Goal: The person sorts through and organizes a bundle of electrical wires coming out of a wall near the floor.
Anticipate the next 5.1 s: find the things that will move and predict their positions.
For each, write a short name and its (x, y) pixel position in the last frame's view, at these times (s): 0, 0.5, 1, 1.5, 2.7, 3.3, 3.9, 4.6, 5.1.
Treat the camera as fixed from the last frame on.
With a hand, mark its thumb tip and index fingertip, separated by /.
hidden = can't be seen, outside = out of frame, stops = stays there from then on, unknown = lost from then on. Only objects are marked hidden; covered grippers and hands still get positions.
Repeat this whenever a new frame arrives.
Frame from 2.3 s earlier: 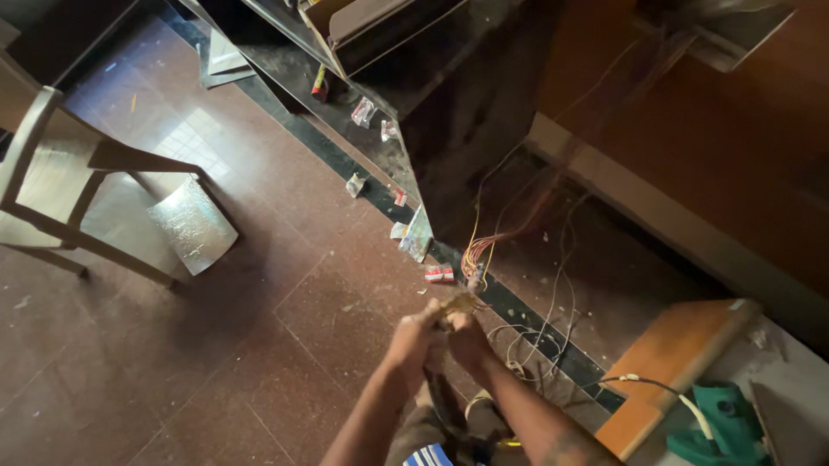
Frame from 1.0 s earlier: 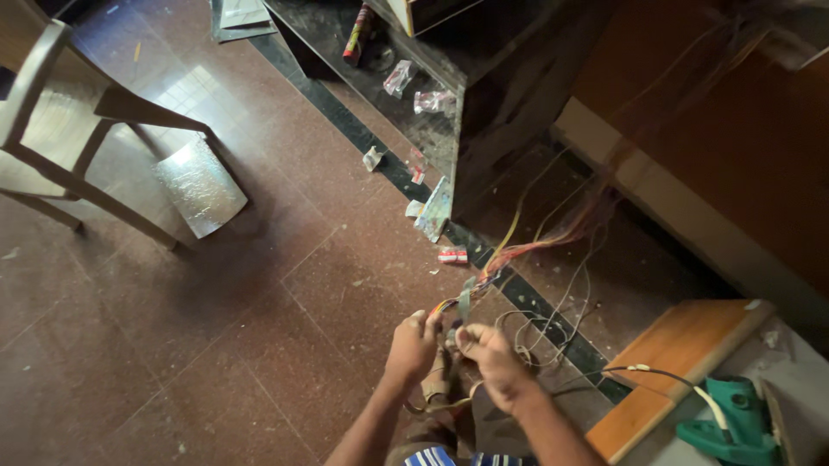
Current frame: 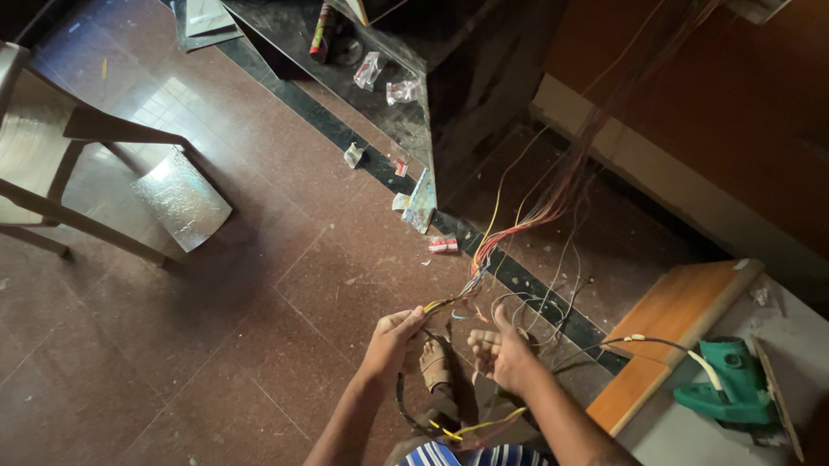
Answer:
bundle of multicolored electrical wires: (479, 263) (473, 262) (469, 264) (461, 260) (477, 237) (508, 236) (542, 272) (524, 239) (534, 216)
left hand: (420, 309)/(419, 330) (402, 306)/(403, 324) (403, 305)/(406, 323) (404, 303)/(415, 322) (445, 263)/(430, 261) (502, 257)/(508, 272) (532, 317)/(542, 298) (528, 281)/(535, 275) (520, 247)/(521, 244)
right hand: (501, 310)/(477, 338) (476, 329)/(468, 329) (479, 334)/(471, 326) (484, 311)/(496, 291) (450, 266)/(443, 271) (493, 251)/(486, 252) (495, 326)/(482, 319) (537, 255)/(538, 268) (538, 244)/(530, 250)

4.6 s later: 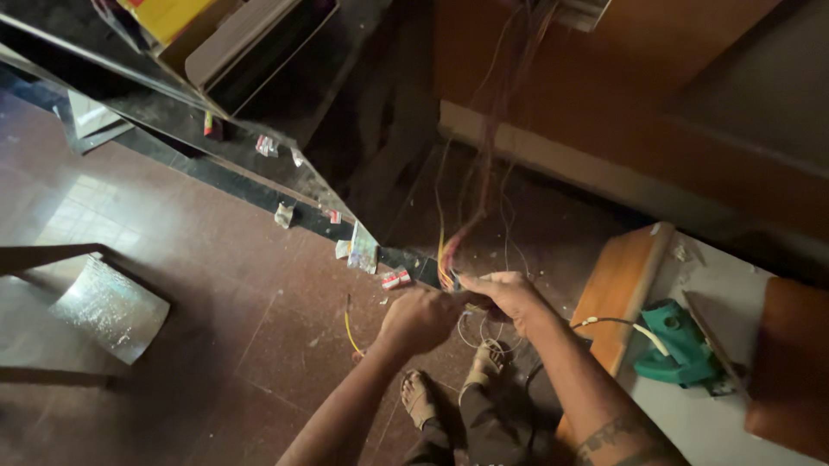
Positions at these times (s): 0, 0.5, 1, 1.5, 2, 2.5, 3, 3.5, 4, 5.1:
bundle of multicolored electrical wires: (448, 265) (457, 239) (446, 249) (451, 254) (436, 247) (448, 265) (455, 257) (450, 256) (444, 234) (459, 262)
left hand: (457, 307)/(464, 300) (447, 273)/(450, 269) (439, 257)/(438, 275) (428, 276)/(428, 291) (434, 287)/(430, 271) (431, 288)/(429, 263) (436, 260)/(437, 266) (432, 247)/(437, 260) (430, 230)/(427, 247) (450, 274)/(451, 291)
right hand: (463, 279)/(469, 291) (466, 266)/(461, 273) (462, 279)/(457, 281) (429, 314)/(428, 315) (441, 295)/(450, 288) (461, 279)/(454, 283) (481, 279)/(465, 285) (466, 294)/(459, 303) (495, 337)/(497, 339) (468, 280)/(465, 283)

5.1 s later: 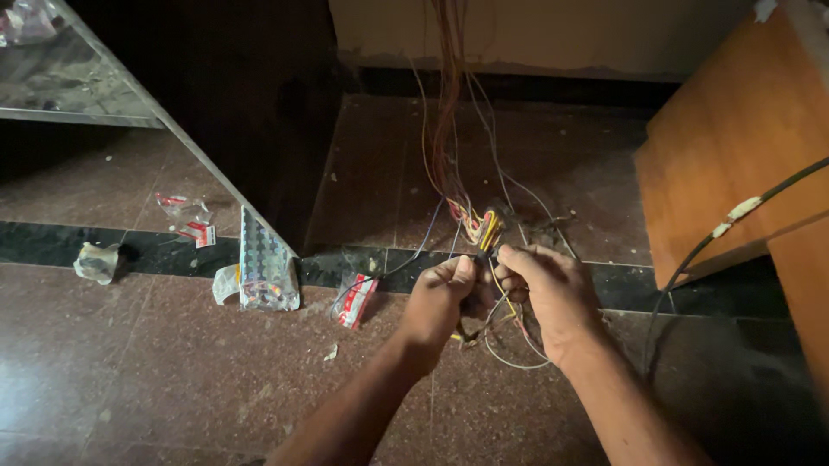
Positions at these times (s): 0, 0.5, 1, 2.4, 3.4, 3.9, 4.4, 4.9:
bundle of multicolored electrical wires: (475, 227) (476, 227) (474, 227) (436, 198) (415, 201) (423, 198) (441, 229) (444, 229)
left hand: (468, 255)/(484, 284) (468, 248)/(485, 274) (454, 245)/(479, 270) (437, 233)/(445, 242) (426, 216)/(435, 221) (443, 209)/(456, 222) (501, 269)/(499, 274) (492, 258)/(487, 257)
right hand: (506, 251)/(501, 257) (510, 248)/(500, 253) (525, 227)/(498, 246) (490, 276)/(486, 289) (471, 315)/(471, 316) (498, 289)/(496, 280) (519, 263)/(512, 257) (529, 263)/(517, 263)

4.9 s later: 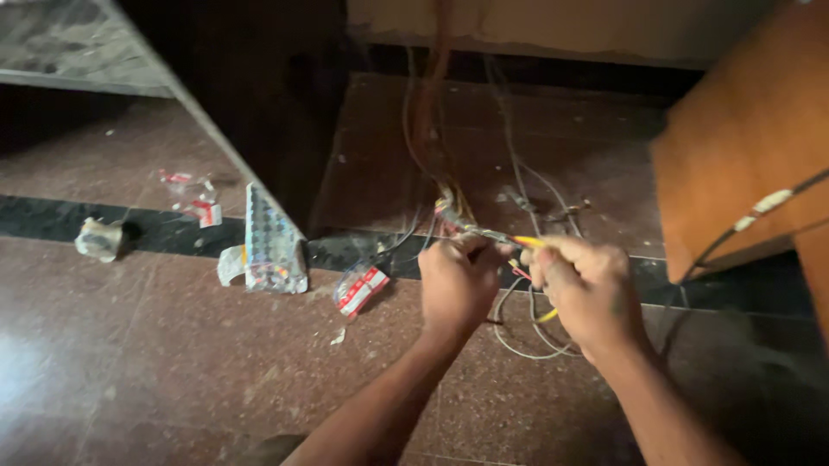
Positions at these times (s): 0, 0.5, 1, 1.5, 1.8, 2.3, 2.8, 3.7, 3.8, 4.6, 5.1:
bundle of multicolored electrical wires: (452, 217) (436, 226) (464, 208) (475, 221) (483, 230) (475, 230) (479, 227) (487, 243) (481, 233) (470, 234) (472, 248)
left hand: (500, 248)/(495, 247) (514, 257)/(509, 263) (489, 251)/(497, 264) (499, 271)/(492, 277) (488, 285)/(507, 289) (477, 271)/(486, 269) (472, 266)/(482, 269) (476, 293)/(496, 272) (488, 263)/(477, 245) (458, 257)/(458, 278) (455, 271)/(477, 269)
right hand: (538, 253)/(525, 254) (518, 287)/(501, 266) (499, 305)/(520, 294) (531, 265)/(522, 266) (542, 252)/(536, 253) (531, 276)/(522, 276) (510, 261)/(502, 264) (543, 247)/(547, 265) (529, 281)/(535, 296) (484, 280)/(483, 298) (521, 255)/(507, 266)

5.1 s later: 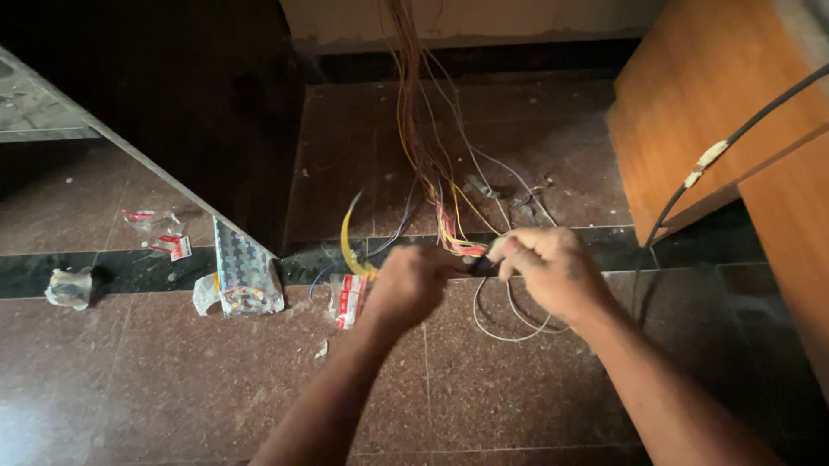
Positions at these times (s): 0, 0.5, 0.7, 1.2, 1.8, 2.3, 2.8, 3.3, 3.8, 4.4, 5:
bundle of multicolored electrical wires: (457, 241) (439, 247) (430, 229) (435, 227) (463, 230) (462, 221) (399, 216) (462, 237) (478, 220) stops
left hand: (443, 266)/(465, 261) (498, 295)/(496, 280) (442, 251)/(450, 252) (421, 236)/(428, 259) (436, 246)/(442, 258) (402, 240)/(413, 232) (317, 236)/(327, 261) (416, 273)/(422, 290) (461, 265)/(452, 255) (446, 245)/(452, 246) (452, 231)/(460, 240)
right hand: (506, 242)/(494, 255) (491, 231)/(494, 232) (493, 223)/(503, 214) (453, 262)/(450, 257) (457, 273)/(460, 279) (467, 308)/(471, 324) (414, 318)/(398, 301) (479, 238)/(483, 266) (481, 241)/(477, 258) (498, 258)/(479, 241) (516, 266)/(492, 252)

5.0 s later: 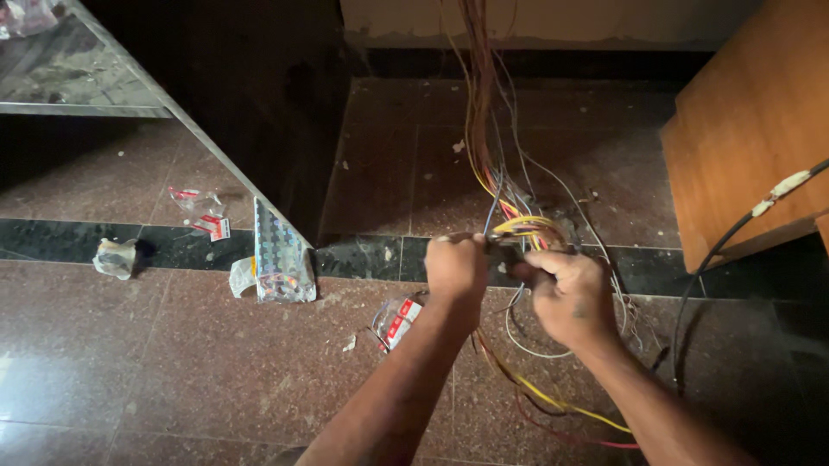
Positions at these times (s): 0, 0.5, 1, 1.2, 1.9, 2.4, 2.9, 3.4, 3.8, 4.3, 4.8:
bundle of multicolored electrical wires: (516, 224) (533, 227) (475, 226) (474, 223) (516, 203) (513, 220) (487, 223) (517, 212) (514, 207) (505, 212) (507, 217)
left hand: (483, 235)/(490, 244) (542, 288)/(538, 250) (495, 278)/(533, 204) (492, 275)/(505, 193) (484, 205)/(489, 232) (536, 255)/(510, 198) (500, 256)/(475, 195) (480, 222)/(481, 221) (475, 217)/(478, 227) (465, 210)/(477, 232) (483, 238)/(487, 241)
right hand: (548, 274)/(523, 259) (526, 293)/(522, 295) (534, 255)/(538, 231) (552, 246)/(543, 238) (529, 262)/(526, 265) (533, 258)/(522, 260) (538, 236)/(529, 225) (529, 259)/(520, 249) (527, 263)/(518, 257) (518, 288)/(510, 277) (525, 280)/(506, 270)

